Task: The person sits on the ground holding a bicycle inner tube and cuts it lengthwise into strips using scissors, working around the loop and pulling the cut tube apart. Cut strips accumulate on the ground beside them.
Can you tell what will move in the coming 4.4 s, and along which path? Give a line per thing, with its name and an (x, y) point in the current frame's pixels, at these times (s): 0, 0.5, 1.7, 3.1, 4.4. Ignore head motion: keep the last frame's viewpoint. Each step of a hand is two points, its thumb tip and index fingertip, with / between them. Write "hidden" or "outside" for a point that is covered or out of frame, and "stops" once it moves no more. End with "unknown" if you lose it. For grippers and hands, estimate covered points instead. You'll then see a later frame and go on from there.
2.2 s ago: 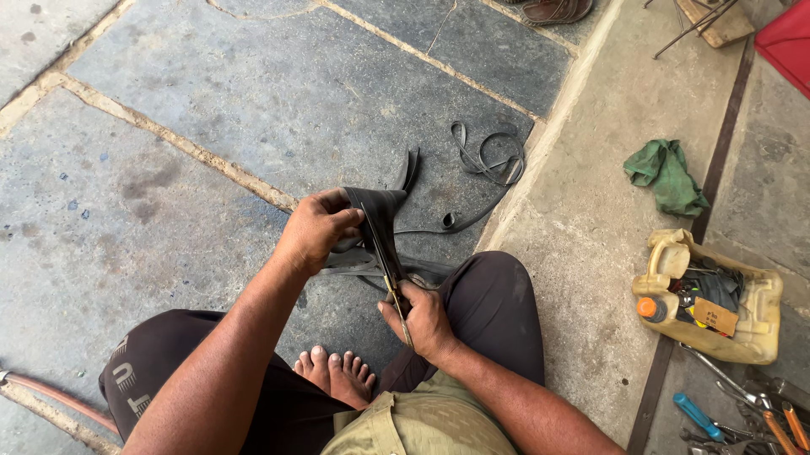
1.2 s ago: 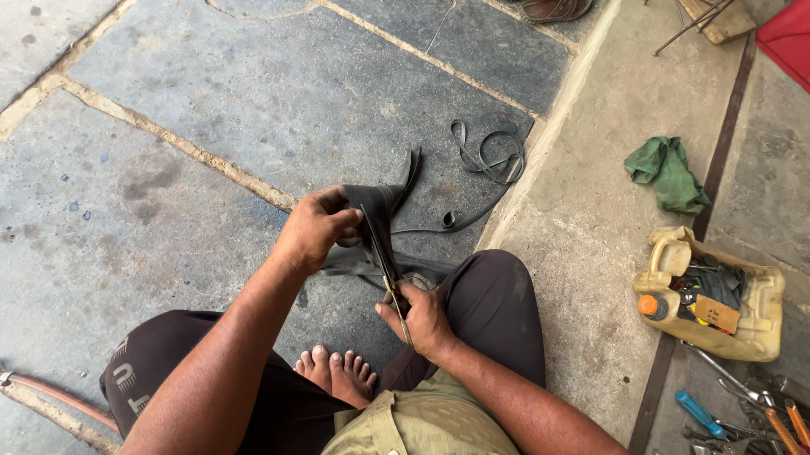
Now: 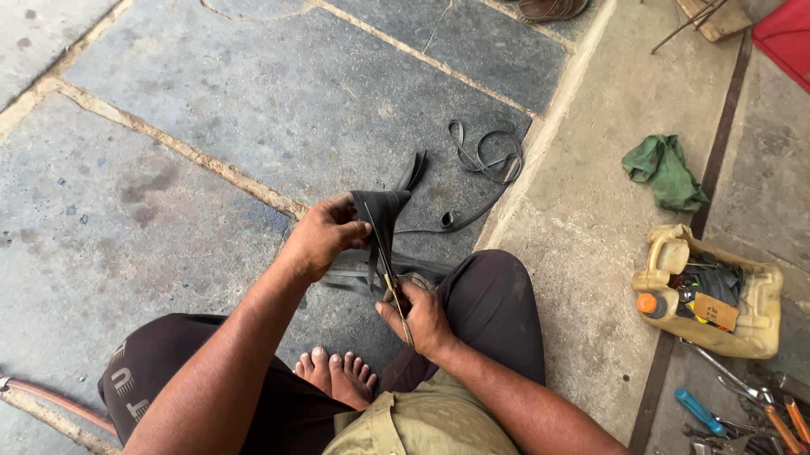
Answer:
black bicycle inner tube: (381, 215) (371, 209) (375, 210) (367, 199) (370, 201)
left hand: (368, 226)/(376, 209) (356, 212)/(364, 200) (368, 227)/(375, 205) (360, 217)/(363, 199) (361, 227)/(368, 202)

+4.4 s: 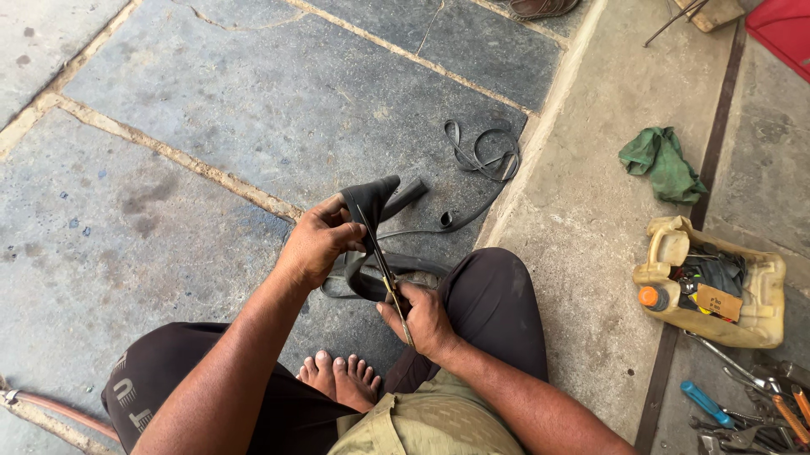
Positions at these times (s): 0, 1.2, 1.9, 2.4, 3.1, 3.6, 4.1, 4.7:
left hand: (362, 228)/(368, 203) (352, 224)/(358, 206) (346, 213)/(353, 193) (360, 227)/(366, 203) (363, 231)/(368, 210) (362, 231)/(371, 213) (356, 226)/(363, 213) (365, 230)/(373, 213)

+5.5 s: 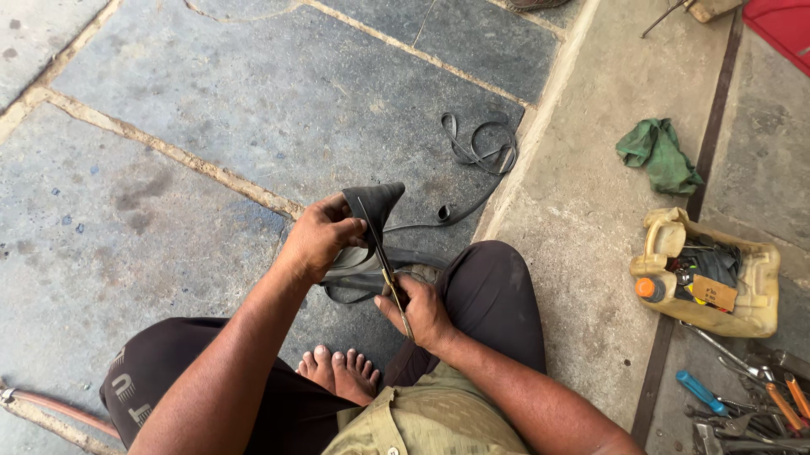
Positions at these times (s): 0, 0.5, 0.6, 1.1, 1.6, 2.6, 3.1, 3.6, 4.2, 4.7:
left hand: (364, 222)/(372, 206) (358, 216)/(366, 200) (364, 227)/(372, 212) (358, 213)/(366, 203) (362, 226)/(370, 205) (360, 223)/(368, 203) (370, 225)/(379, 204) (352, 209)/(358, 194) (359, 221)/(367, 205) (368, 225)/(375, 206)

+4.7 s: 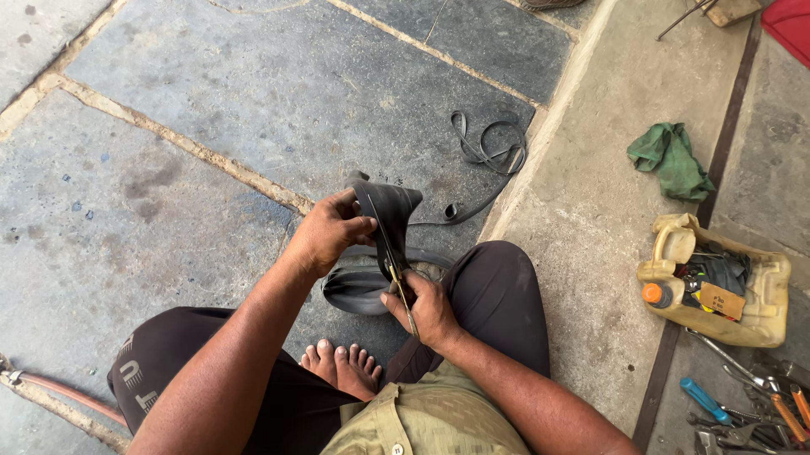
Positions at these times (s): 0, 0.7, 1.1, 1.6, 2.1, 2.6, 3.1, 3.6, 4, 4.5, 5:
left hand: (375, 221)/(383, 202) (373, 220)/(380, 208) (360, 207)/(369, 194) (372, 221)/(380, 202) (362, 212)/(371, 198) (365, 215)/(372, 205) (373, 215)/(373, 214) (358, 203)/(365, 195) (370, 217)/(375, 207) (369, 218)/(367, 210) (364, 196)/(368, 206)

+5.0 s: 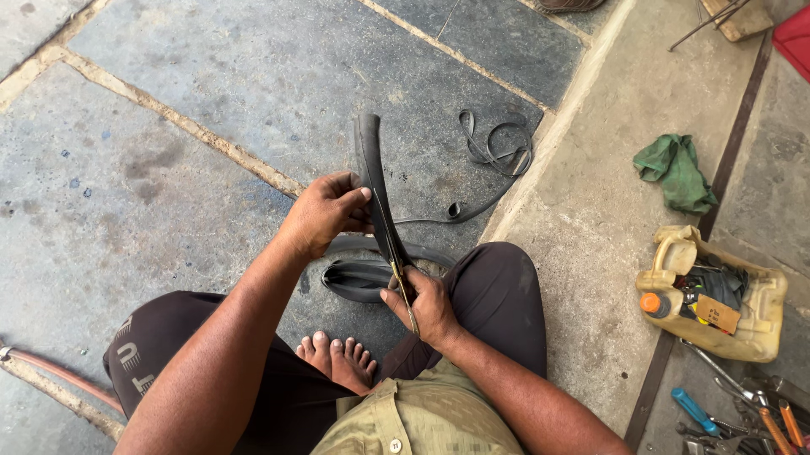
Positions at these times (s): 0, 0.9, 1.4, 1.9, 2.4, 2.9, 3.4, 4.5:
left hand: (368, 189)/(371, 199) (377, 197)/(384, 204) (368, 187)/(376, 187) (377, 192)/(381, 199) (370, 180)/(377, 183) (369, 179)/(376, 183) (379, 193)/(382, 201) (373, 185)/(374, 194)

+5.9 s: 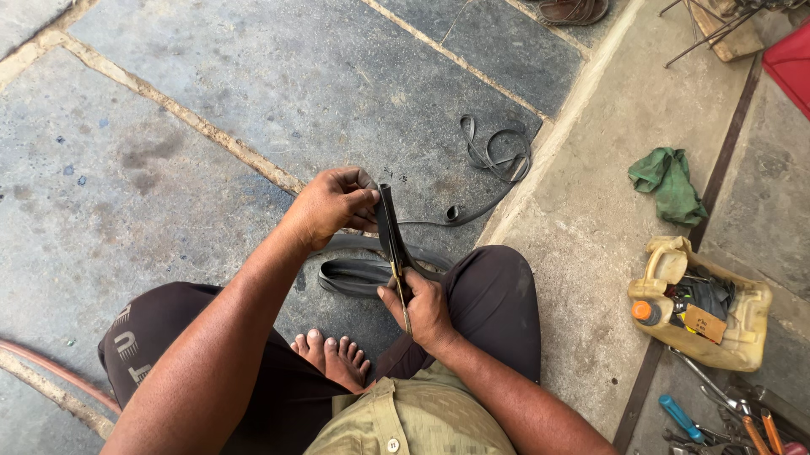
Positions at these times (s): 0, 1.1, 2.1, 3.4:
brass-handled scissors: (395, 269) (557, 239) (566, 328) (566, 328)
black bicycle inner tube: (389, 227) (380, 269) (375, 267) (375, 239)
long narrow black rubber strip: hidden (401, 213) (333, 165) (569, 266)
left hand: (382, 189)/(380, 197) (360, 165)/(359, 171) (210, 92)/(203, 85) (387, 301)/(387, 281)
right hand: (378, 287)/(391, 287) (531, 252)/(558, 253) (394, 250)/(402, 241) (726, 152)/(721, 141)

